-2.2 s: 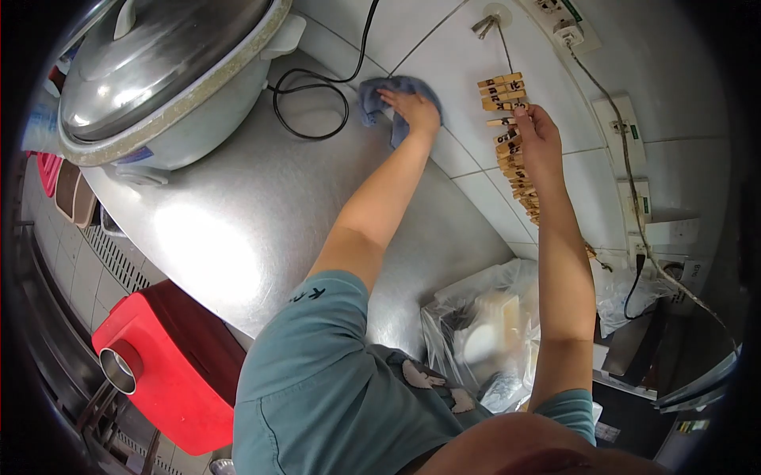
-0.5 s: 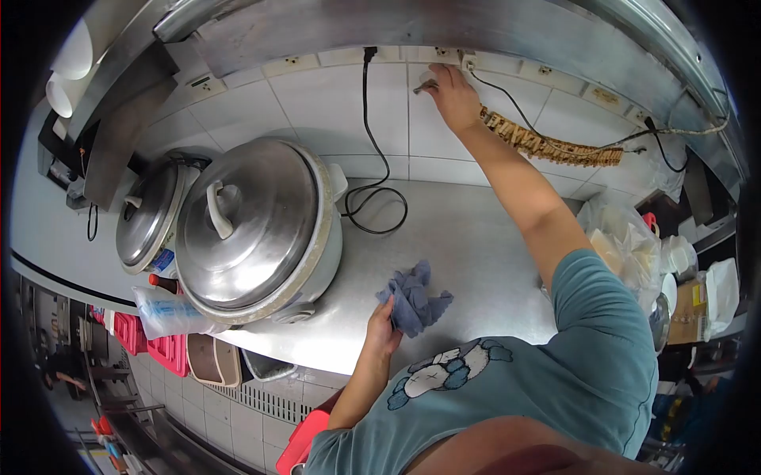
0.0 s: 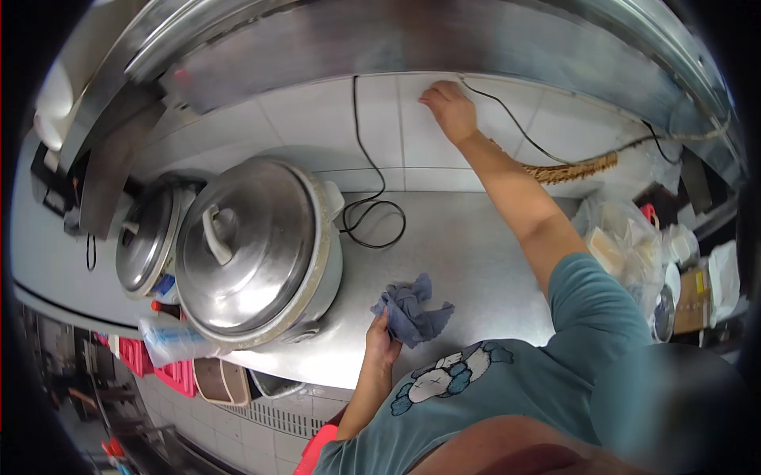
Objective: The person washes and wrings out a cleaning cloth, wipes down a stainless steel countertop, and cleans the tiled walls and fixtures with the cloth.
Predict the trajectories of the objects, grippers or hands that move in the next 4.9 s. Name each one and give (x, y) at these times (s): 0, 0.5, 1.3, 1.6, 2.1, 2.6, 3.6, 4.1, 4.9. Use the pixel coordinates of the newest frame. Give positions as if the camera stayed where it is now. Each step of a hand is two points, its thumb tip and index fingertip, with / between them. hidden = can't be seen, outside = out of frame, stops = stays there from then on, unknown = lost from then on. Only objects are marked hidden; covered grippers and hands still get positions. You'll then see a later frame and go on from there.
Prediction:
blue cleaning cloth: (413, 311) (446, 328) (533, 360) (565, 354) (594, 342) (542, 322) (543, 319) (560, 324) (602, 332)
string of wooden clothespins: (553, 173) (569, 206) (578, 211) (570, 208) (605, 229) (613, 259) stops
thin beige cord: (549, 156) (574, 151) hidden hidden hidden hidden hidden hidden hidden
crumpled clear plastic bag: (658, 162) (658, 162) (658, 162) (658, 162) (658, 162) (651, 131) (677, 154) (678, 147) (662, 178)
left hand: (386, 307)/(399, 299) (409, 305)/(429, 303) (494, 351)/(502, 343) (526, 346)/(530, 336) (551, 321)/(554, 320) (511, 307)/(496, 304) (515, 315)/(507, 309) (528, 315)/(520, 307) (629, 253)/(624, 236)
right hand: (425, 103)/(424, 93) (561, 153)/(564, 149) (632, 140)/(634, 145) (611, 147)/(615, 145) (598, 173)/(591, 181) (671, 143)/(680, 140) (707, 128)/(699, 118) (694, 111)/(688, 100) (688, 146)/(682, 136)

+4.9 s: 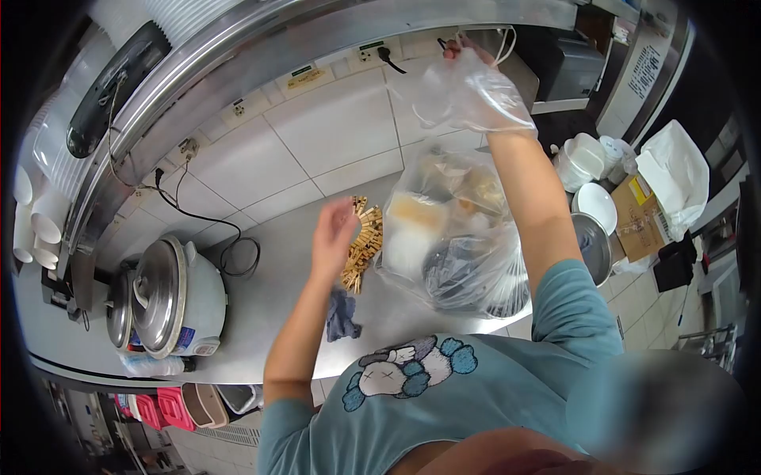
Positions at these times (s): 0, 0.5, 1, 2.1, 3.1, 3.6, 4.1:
crumpled clear plastic bag: (470, 97) (436, 119) (439, 221) (425, 217) stops
white-framed clear mouth shield: (490, 47) (448, 55) (540, 132) (403, 131) (357, 186) (338, 210) (420, 192)
thin clear plastic bag: hidden hidden (458, 69) (458, 69) (454, 115) (451, 139) (439, 165)
left hand: (356, 219)/(349, 202) (444, 127)/(424, 104) (438, 230)/(434, 189) (391, 143)/(392, 131) unknown
right hand: (464, 38)/(456, 33) (474, 51)/(470, 42) (509, 112)/(507, 119) (443, 138)/(451, 109) unknown

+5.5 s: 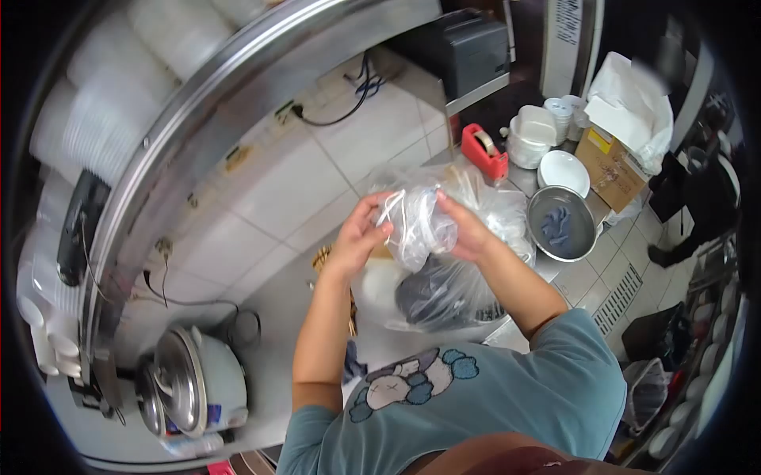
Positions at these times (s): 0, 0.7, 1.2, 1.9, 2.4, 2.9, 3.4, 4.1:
blue cleaning cloth: (353, 362) (353, 362) (353, 362) (353, 362) (337, 358) (391, 395) (569, 374) (667, 270)
crumpled clear plastic bag: (416, 228) (486, 33) hidden hidden hidden hidden hidden hidden
white-framed clear mouth shield: (398, 216) (490, 40) hidden hidden hidden hidden hidden hidden
thin clear plastic bag: (426, 220) (490, 32) hidden hidden hidden hidden hidden hidden
left hand: (394, 227)/(390, 194) (399, 235)/(367, 188) (356, 295)/(346, 275) (305, 331)/(301, 326) (338, 364)/(333, 352) (386, 382)/(406, 375) (559, 375)/(577, 348) (667, 270)/(668, 255)
right hand: (440, 189)/(409, 194) (516, 26)/(500, 24) outside (466, 42)/(476, 18) (521, 221)/(534, 198) (502, 373)/(517, 359) (605, 389)/(627, 380) (668, 336)/(673, 336)

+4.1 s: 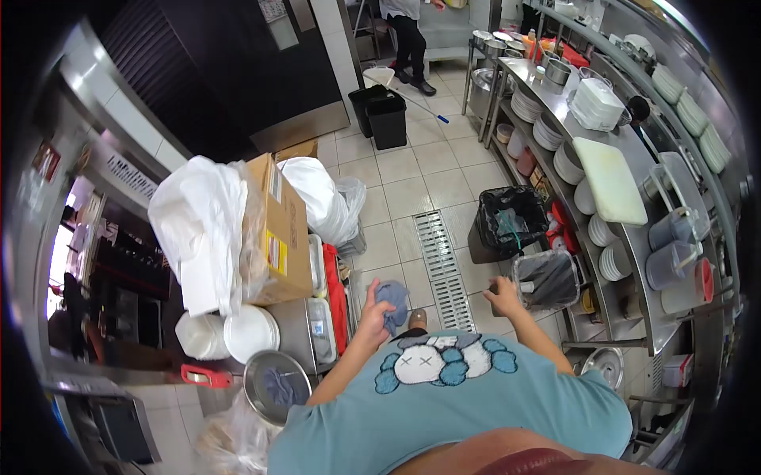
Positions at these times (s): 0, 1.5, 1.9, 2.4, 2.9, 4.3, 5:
blue cleaning cloth: (391, 304) (388, 86) (408, 98) (413, 98) (405, 68) (347, 26) (325, 17)
left hand: (391, 307)/(382, 279) (390, 77)/(386, 77) (400, 90)/(394, 92) (410, 92)/(412, 94) (400, 62)/(399, 63) (342, 24)/(344, 25) (329, 13)/(323, 17)
right hand: (485, 296)/(492, 282) (479, 160)/(482, 165) (496, 122)/(499, 127) (461, 43)/(459, 43) (452, 28)/(452, 29) (367, 16)/(367, 18) (329, 11)/(328, 13)

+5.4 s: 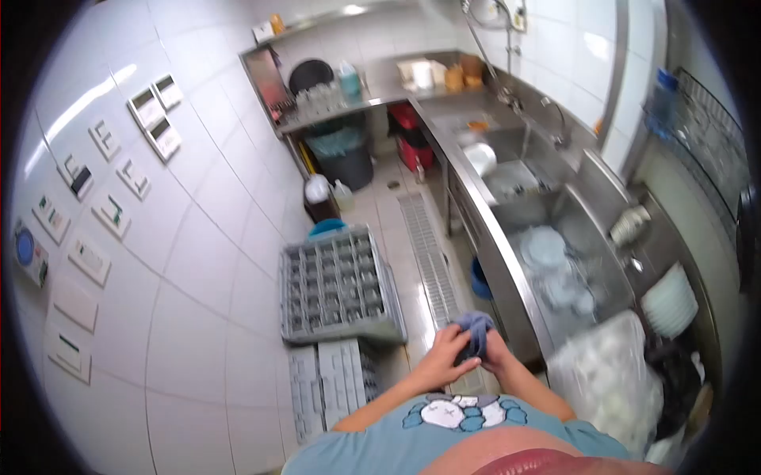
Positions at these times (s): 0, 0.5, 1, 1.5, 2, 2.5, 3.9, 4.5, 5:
blue cleaning cloth: (474, 335) (438, 206) (409, 119) (389, 87) (411, 77) (409, 66) (389, 63) (390, 65) (386, 60)
orange baking soda box: (277, 23) (277, 23) (277, 23) (277, 23) (277, 23) (280, 23) (382, 50) (379, 50) (376, 56)
left hand: (475, 363)/(473, 333) (434, 205)/(439, 177) (380, 135)/(371, 122) (368, 108)/(366, 102) (331, 47)/(329, 43) (286, 25)/(275, 25) (377, 41)/(377, 39) (377, 43)/(376, 40) (368, 48)/(368, 50)
right hand: (469, 330)/(459, 324) (435, 207)/(423, 209) (419, 113)/(409, 115) (385, 84)/(384, 86) (418, 71)/(415, 71) (412, 60)/(413, 61) (394, 55)/(390, 53) (397, 57)/(391, 56) (390, 53)/(388, 54)

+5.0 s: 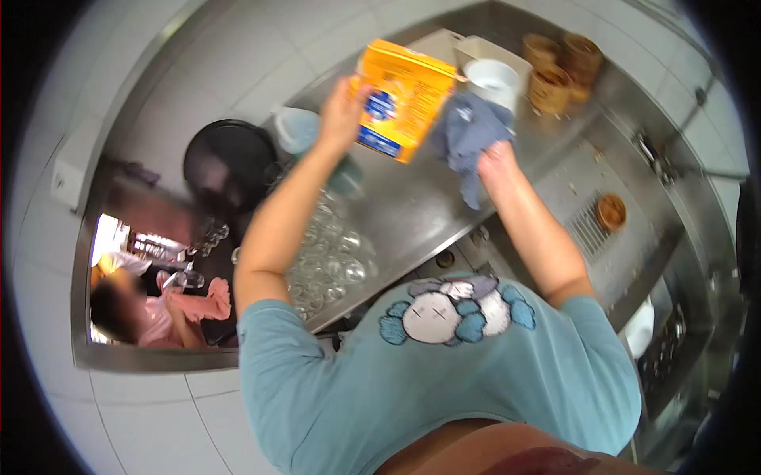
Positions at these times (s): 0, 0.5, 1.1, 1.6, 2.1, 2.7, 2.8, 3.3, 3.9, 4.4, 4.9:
blue cleaning cloth: (471, 133) (472, 158) (525, 198) (610, 349) (631, 443) outside outside hidden hidden hidden hidden
orange baking soda box: (402, 100) (157, 36) (81, 120) hidden hidden hidden hidden hidden hidden hidden hidden
left hand: (370, 85)/(368, 87) (106, 64)/(117, 64) (103, 83)/(90, 94) unknown
right hand: (475, 98)/(467, 100) (479, 120)/(470, 131) (532, 169)/(526, 173) unknown

